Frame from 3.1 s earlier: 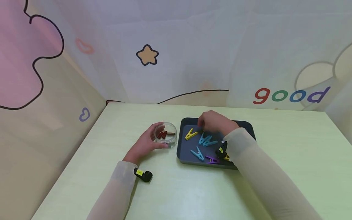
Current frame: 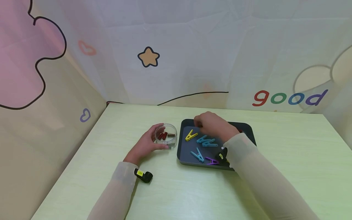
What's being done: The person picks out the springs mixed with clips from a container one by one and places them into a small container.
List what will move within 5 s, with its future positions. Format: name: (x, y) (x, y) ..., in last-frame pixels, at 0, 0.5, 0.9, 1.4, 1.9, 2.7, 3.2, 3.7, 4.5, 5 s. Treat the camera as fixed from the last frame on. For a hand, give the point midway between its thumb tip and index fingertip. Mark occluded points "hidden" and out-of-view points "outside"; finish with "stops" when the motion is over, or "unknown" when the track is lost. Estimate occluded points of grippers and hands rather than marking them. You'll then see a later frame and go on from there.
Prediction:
brown coil spring: (199, 124) (195, 123) (192, 124) (187, 126) (185, 126) (181, 127) (179, 128) (177, 129) stops
right hand: (199, 128) (194, 125) (190, 125) (184, 127) (181, 126) (177, 127) (175, 128) (174, 129) stops

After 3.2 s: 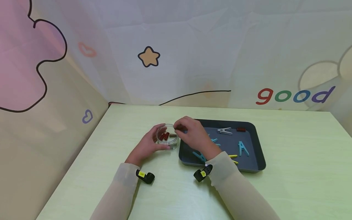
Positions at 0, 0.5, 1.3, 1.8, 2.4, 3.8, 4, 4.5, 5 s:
brown coil spring: (180, 128) (179, 129) (178, 130) (178, 131) (178, 132) (175, 134) stops
right hand: (176, 128) (176, 129) (175, 131) (176, 131) (176, 131) (181, 126) (183, 125) (188, 120) (196, 116)

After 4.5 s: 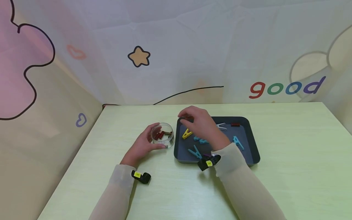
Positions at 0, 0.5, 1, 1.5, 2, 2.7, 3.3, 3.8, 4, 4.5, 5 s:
right hand: (182, 119) (189, 113) (196, 111) (204, 110) (210, 110) (218, 112) (222, 116) (224, 118) (224, 119) (224, 121) (225, 123)

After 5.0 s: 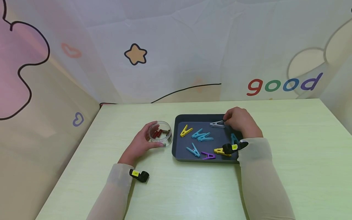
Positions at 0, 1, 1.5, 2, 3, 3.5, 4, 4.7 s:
red coil spring: (235, 122) (235, 122) (235, 122) (222, 137) (218, 129) (214, 125) (211, 123) (205, 122)
right hand: (223, 120) (226, 124) (222, 131) (221, 136) (217, 131) (213, 127) (210, 124) (205, 123)

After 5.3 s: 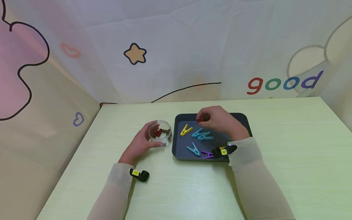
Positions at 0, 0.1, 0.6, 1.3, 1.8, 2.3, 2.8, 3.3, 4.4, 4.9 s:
red coil spring: (199, 120) (198, 120) (192, 121) (185, 121) (181, 122) (178, 123) (175, 123) (173, 125) (168, 128) (167, 131)
right hand: (199, 122) (197, 122) (191, 123) (185, 123) (182, 123) (179, 124) (176, 124) (173, 126) (169, 129) (168, 131)

